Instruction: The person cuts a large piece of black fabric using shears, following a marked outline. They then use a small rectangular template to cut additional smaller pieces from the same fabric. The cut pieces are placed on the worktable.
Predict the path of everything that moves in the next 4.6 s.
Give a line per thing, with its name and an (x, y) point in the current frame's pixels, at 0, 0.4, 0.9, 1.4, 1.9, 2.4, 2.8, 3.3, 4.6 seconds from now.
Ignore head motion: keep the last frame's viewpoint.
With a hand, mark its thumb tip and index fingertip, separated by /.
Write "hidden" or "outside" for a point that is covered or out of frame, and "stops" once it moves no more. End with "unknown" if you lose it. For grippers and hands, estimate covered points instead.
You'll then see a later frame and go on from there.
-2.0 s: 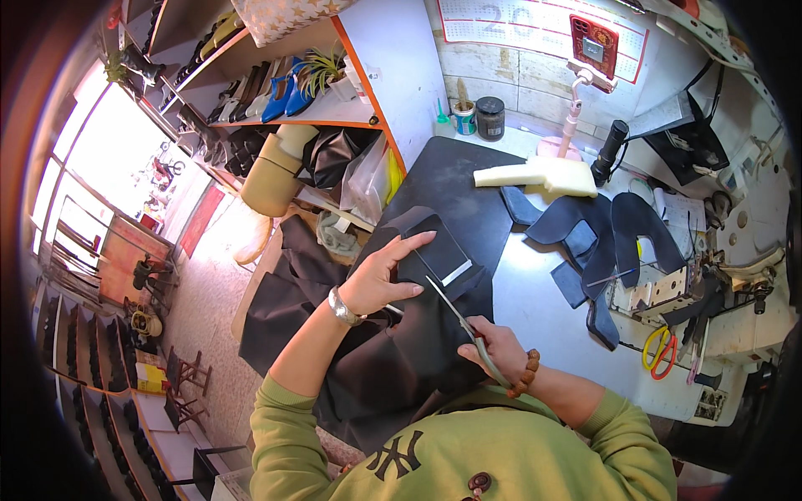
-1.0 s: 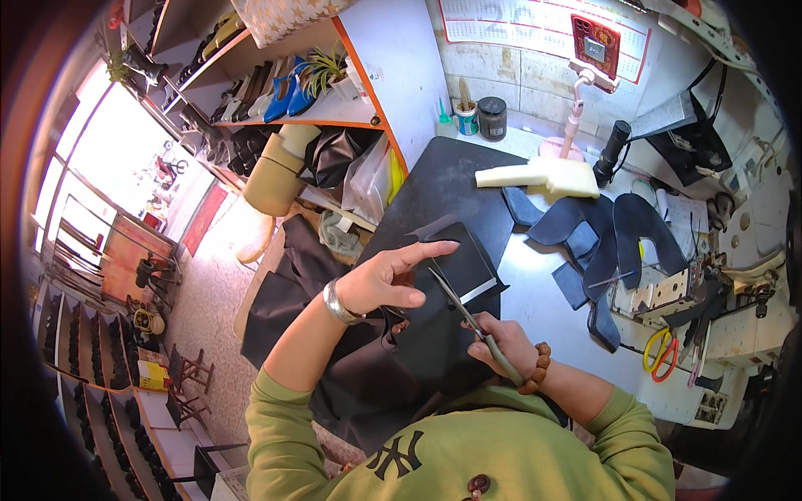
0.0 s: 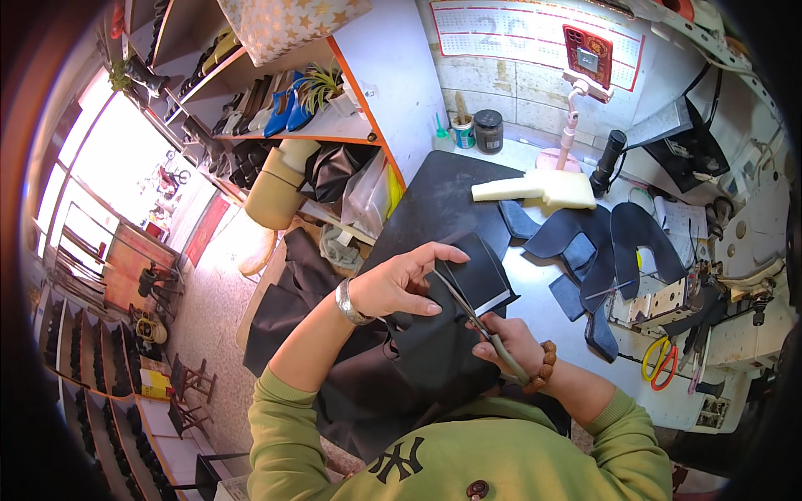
large shears with red and grey handles: (479, 323) (535, 294) (536, 266) (536, 274) (514, 286) (523, 294) (530, 318) stops
large black fabric sheet: (376, 363) (348, 368) stops
small black rectangular template with white edge: (476, 278) (451, 252) (466, 329) (459, 316) (452, 311) (446, 306) (449, 345) (450, 323) (450, 323)
small cut piece of black fabric: hidden (443, 213) (482, 273) (468, 276) (450, 318) (461, 272) (493, 308) (461, 267) (439, 280)
left hand: (441, 314)/(462, 258) (436, 248)/(434, 228) (473, 324)/(470, 270) (452, 334)/(462, 319) (422, 327)/(414, 330) (446, 303)/(442, 270) (444, 324)/(460, 313) (435, 313)/(441, 300) (422, 287)/(430, 296)
right hand: (466, 355)/(473, 328) (516, 313)/(511, 290) (494, 297)/(510, 246) (492, 302)/(510, 251) (495, 309)/(502, 278) (536, 314)/(536, 289) (478, 320)/(458, 293) (462, 266)/(450, 251) (456, 302)/(459, 297)

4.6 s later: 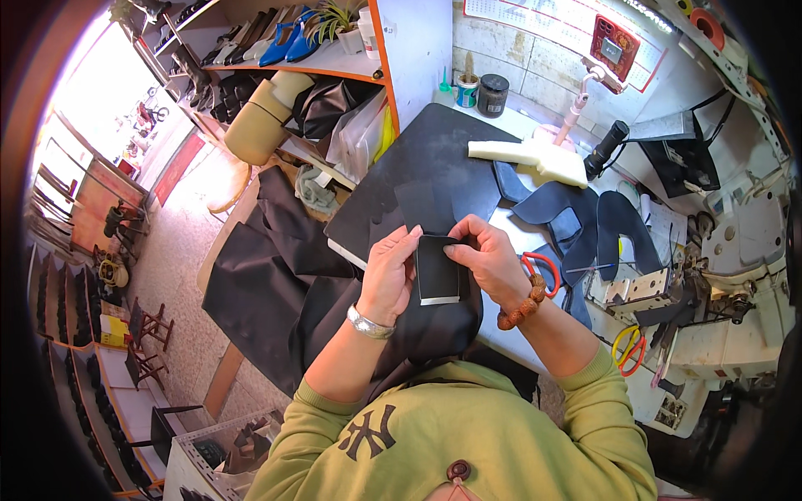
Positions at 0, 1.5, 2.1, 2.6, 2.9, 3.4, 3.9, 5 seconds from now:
small black rectangular template with white edge: (437, 269) (435, 267) (438, 271) (433, 273) (442, 275) (422, 246) (427, 262) (426, 265)
small cut piece of black fabric: (432, 223) (432, 218) (435, 223) (433, 221) (434, 224) (409, 213) (438, 250) (421, 225)
left hand: (413, 228)/(421, 238) (410, 222)/(426, 231) (412, 226)/(427, 238) (438, 254)/(431, 217) (440, 258)/(417, 209) (425, 252)/(419, 216) (422, 255)/(435, 236) (433, 285)/(404, 215)
right hand: (447, 248)/(450, 244) (444, 246)/(448, 241) (450, 250)/(452, 247) (448, 257)/(460, 216) (453, 252)/(458, 237) (519, 277)/(527, 261) (471, 279)/(473, 252) (446, 267)/(450, 253)

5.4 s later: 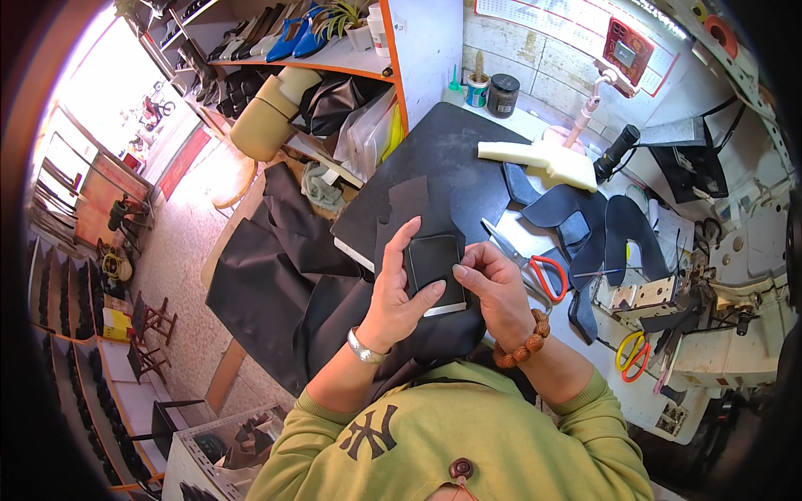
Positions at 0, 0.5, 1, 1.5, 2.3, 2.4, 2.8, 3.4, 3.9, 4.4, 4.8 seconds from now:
large shears with red and grey handles: (524, 266) (524, 266) (520, 261) (522, 269) (464, 307) (464, 307) (464, 310) (464, 305) (478, 309) (481, 315) (486, 319)
small black rectangular template with white edge: (435, 274) (439, 271) (426, 277) (412, 275) (410, 273) (410, 273) (408, 275) (413, 291) (396, 302) (399, 316) (391, 318)
small cut piece of black fabric: (429, 225) (431, 224) (422, 234) (397, 224) (377, 220) (377, 221) (376, 221) (401, 230) (404, 241) (423, 254) (429, 258)
left hand: (441, 288)/(417, 220) (437, 276)/(418, 219) (423, 278)/(434, 259) (412, 282)/(408, 239) (408, 282)/(393, 235) (409, 281)/(392, 233) (406, 281)/(393, 236) (415, 299)/(412, 252) (392, 307)/(411, 268) (395, 323)/(425, 288) (381, 322)/(410, 289)
right hand: (455, 267)/(464, 266) (456, 267)/(464, 266) (519, 288)/(524, 263) (524, 297)/(538, 257) (444, 340)/(451, 301) (444, 337)/(451, 304) (447, 338)/(452, 307) (457, 335)/(447, 314) (479, 347)/(469, 316) (483, 354)/(469, 318) (481, 359)/(481, 324)

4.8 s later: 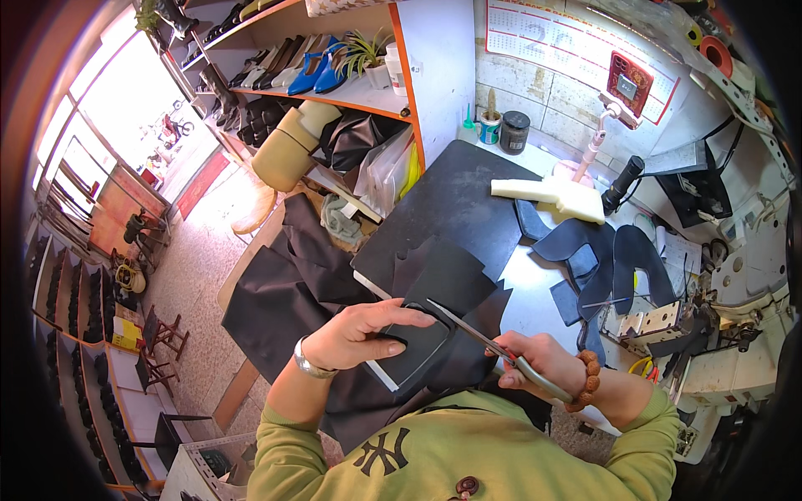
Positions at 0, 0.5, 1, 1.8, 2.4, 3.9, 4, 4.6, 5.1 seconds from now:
large shears with red and grey handles: (496, 348) (485, 343) (486, 350) (534, 288) (488, 282) (516, 336) (516, 333) (519, 340) (527, 357)
small black rectangular template with white edge: (409, 347) (416, 350) (391, 348) (472, 293) (459, 336) (441, 327) (443, 331) (443, 335) (433, 315)
small cut piece of black fabric: (445, 293) (458, 306) (446, 319) (468, 261) (477, 367) (453, 354) (455, 355) (452, 358) (445, 327)
left hand: (399, 350)/(426, 321) (408, 350)/(440, 322) (387, 351)/(421, 334) (475, 303)/(472, 284) (441, 357)/(465, 346) (435, 350)/(456, 303) (431, 354)/(459, 310) (430, 357)/(458, 313) (433, 335)/(445, 297)
right hand: (491, 385)/(491, 353) (479, 376)/(476, 344) (481, 387)/(482, 354) (480, 315)/(505, 278) (475, 325)/(468, 282) (512, 357)/(498, 337) (517, 370)/(504, 338) (511, 370)/(516, 350) (512, 368)/(512, 368)

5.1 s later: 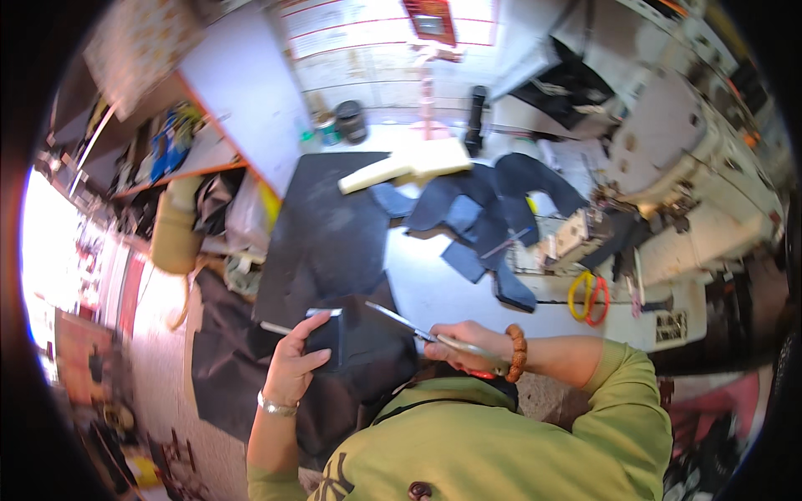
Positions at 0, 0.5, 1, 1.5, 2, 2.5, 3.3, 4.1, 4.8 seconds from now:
large shears with red and grey handles: (432, 338) (616, 301) (606, 284) (599, 300) stops
large black fabric sheet: (323, 382) (323, 382) (323, 382) (253, 399) (256, 406) (271, 402) (273, 392) (236, 374) (237, 405)
small black rectangular template with white edge: (325, 338) (497, 277) stops
left hand: (332, 356)/(329, 315) (475, 285)/(463, 236) (307, 352)/(287, 339) (369, 356)/(363, 334) (321, 486)/(313, 479) (298, 407)/(270, 399) (325, 349)/(328, 340) (211, 261)/(183, 244) (297, 423)/(293, 421)
right hand: (426, 354)/(433, 351) (599, 327)/(617, 310) (596, 295)/(602, 282) (397, 331)/(399, 297) (402, 326)/(395, 315) (403, 327)/(396, 316) (399, 330)/(391, 318) (306, 341)/(301, 332) (345, 313)/(343, 300)

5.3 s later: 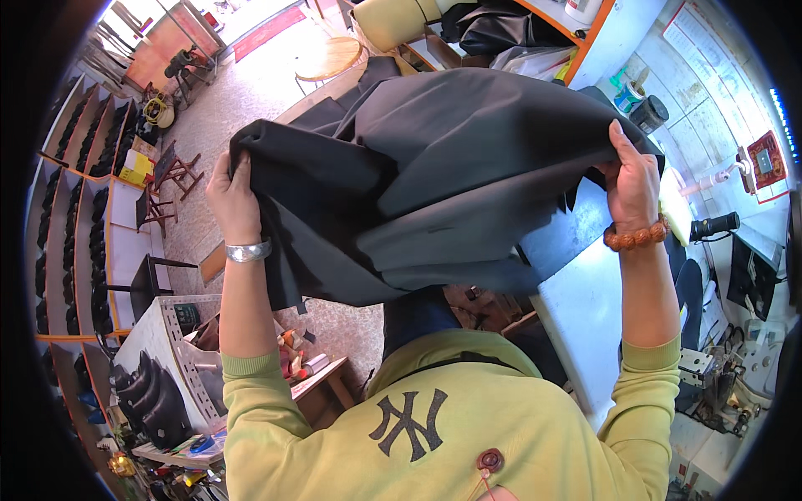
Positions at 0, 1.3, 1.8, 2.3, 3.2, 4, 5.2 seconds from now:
large black fabric sheet: (426, 188) (442, 208) (477, 222) (480, 222) (481, 220) (500, 231) (507, 167)
left hand: (251, 160)/(254, 155) (396, 149)/(379, 110) (403, 161)/(403, 165) (415, 151)/(413, 140) (461, 111)/(461, 113) (475, 97)/(469, 90) outside
right hand: (614, 125)/(596, 125) (523, 332)/(507, 318) (562, 328)/(562, 309) (549, 337)/(554, 318) (543, 341)/(548, 323) (552, 326)/(536, 325) (526, 289)/(530, 255)

